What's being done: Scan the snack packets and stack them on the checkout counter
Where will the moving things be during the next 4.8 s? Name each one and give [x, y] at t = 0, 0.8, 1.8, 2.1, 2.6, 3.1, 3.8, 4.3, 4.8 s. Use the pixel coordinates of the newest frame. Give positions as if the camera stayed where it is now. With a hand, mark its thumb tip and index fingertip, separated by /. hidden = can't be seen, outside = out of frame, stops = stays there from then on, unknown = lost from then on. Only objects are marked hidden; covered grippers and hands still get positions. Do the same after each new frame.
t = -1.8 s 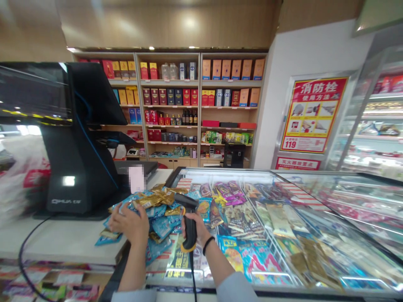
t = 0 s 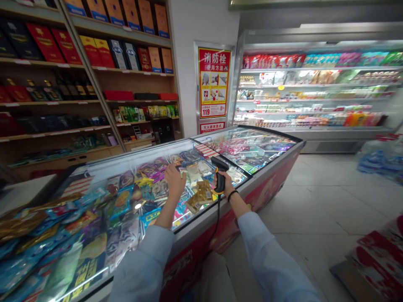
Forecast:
black and yellow barcode scanner: [220, 174] [220, 177] [225, 176] [226, 175] [226, 175] [226, 175] [226, 174] [223, 176] [184, 176]
gold foil snack packet: [204, 191] [204, 191] [203, 192] [204, 196] [204, 201] [198, 186] [189, 174] [183, 171] [137, 172]
left hand: [182, 172]/[176, 164] [197, 180]/[197, 178] [200, 187]/[200, 183] [203, 192]/[201, 186] [203, 196]/[199, 188] [197, 183]/[191, 180] [187, 174]/[180, 171] [182, 169]/[175, 167] [138, 170]/[127, 170]

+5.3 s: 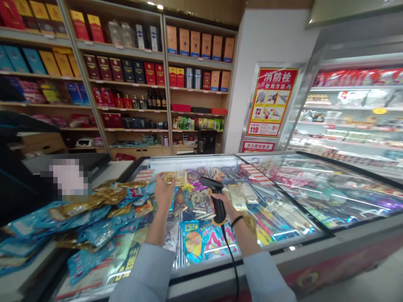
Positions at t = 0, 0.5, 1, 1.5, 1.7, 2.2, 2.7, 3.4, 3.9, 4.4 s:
black and yellow barcode scanner: [217, 200] [217, 200] [217, 203] [206, 202] [180, 206] [123, 214] [123, 220] [125, 223] [129, 213] [203, 197]
gold foil snack packet: [172, 179] [168, 179] [170, 181] [136, 180] [82, 197] [39, 213] [49, 208] [49, 208] [49, 208] hidden
left hand: [174, 178]/[164, 174] [171, 179]/[162, 174] [173, 180]/[164, 175] [136, 180]/[122, 176] [88, 193]/[65, 189] [42, 213]/[30, 209] [46, 212]/[42, 210] [40, 213]/[13, 211] [31, 214]/outside [144, 183]/[129, 173]
right hand: [212, 194]/[213, 196] [212, 196]/[210, 196] [212, 197]/[209, 197] [201, 198]/[200, 202] [174, 202]/[174, 210] [116, 209]/[119, 219] [117, 212]/[117, 220] [121, 211]/[120, 223] [123, 208]/[125, 213] [198, 188]/[192, 190]

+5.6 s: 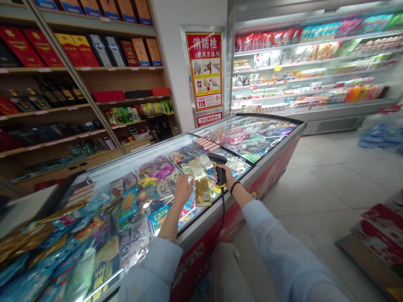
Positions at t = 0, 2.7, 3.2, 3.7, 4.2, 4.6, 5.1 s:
black and yellow barcode scanner: [220, 169] [166, 184] [157, 190] [157, 190] [158, 190] [159, 191] [110, 219]
gold foil snack packet: [202, 191] hidden [112, 185] [109, 187] [111, 187] [79, 192] outside
right hand: [215, 164]/[211, 167] [158, 182]/[162, 183] [149, 190]/[153, 190] [148, 190]/[153, 191] [148, 191]/[153, 190] [150, 189]/[152, 188] unknown

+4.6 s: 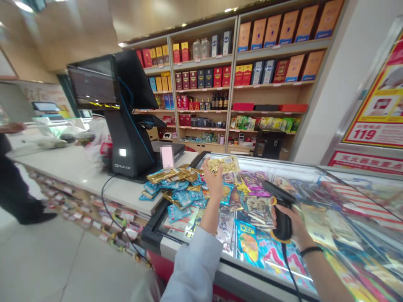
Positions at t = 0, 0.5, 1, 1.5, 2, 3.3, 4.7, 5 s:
black and yellow barcode scanner: [282, 212] [233, 199] [196, 189] [198, 192] [199, 192] [198, 193] [199, 188] [198, 188]
gold foil snack packet: [222, 165] [176, 160] [174, 172] [170, 173] [170, 173] [178, 175] [179, 160] [174, 160]
left hand: [219, 165]/[213, 158] [163, 162]/[160, 158] [164, 174]/[164, 170] [146, 166]/[150, 170] [150, 166]/[162, 169] [171, 173]/[168, 172] [172, 161]/[169, 158] [170, 161]/[166, 158]

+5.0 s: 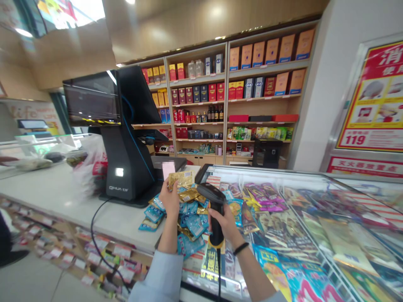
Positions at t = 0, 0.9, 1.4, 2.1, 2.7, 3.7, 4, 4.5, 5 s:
black and yellow barcode scanner: [215, 214] [218, 217] [218, 215] outside outside outside outside outside outside
gold foil snack packet: [180, 179] [179, 179] [192, 185] [305, 199] [365, 243] [367, 247] [376, 255] [379, 253] [357, 253]
left hand: [176, 181]/[171, 177] [172, 181]/[166, 177] [187, 183]/[186, 172] [301, 198]/[294, 190] [367, 253]/[351, 231] [378, 255]/[356, 234] [389, 265]/[367, 241] [399, 273]/[381, 251] [344, 233]/[331, 214]
right hand: [208, 208]/[209, 210] [209, 209]/[210, 213] [214, 208]/[214, 211] outside/[399, 245] outside unknown

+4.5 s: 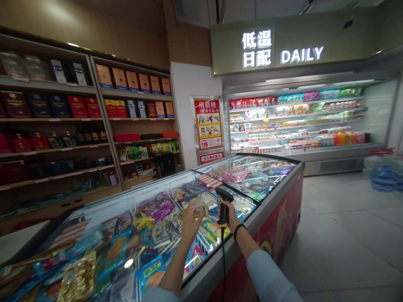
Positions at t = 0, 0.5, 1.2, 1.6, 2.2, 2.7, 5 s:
black and yellow barcode scanner: [224, 206] [213, 212] [46, 288] [47, 286] [48, 287] [52, 283] [111, 244]
left hand: [201, 214]/[197, 207] [170, 211]/[165, 202] outside outside outside outside unknown
right hand: [221, 200]/[220, 204] [209, 206]/[209, 207] [21, 286]/[35, 287] [29, 282]/[39, 285] [30, 285]/[37, 290] [33, 281]/[45, 282] [104, 238]/[106, 242]

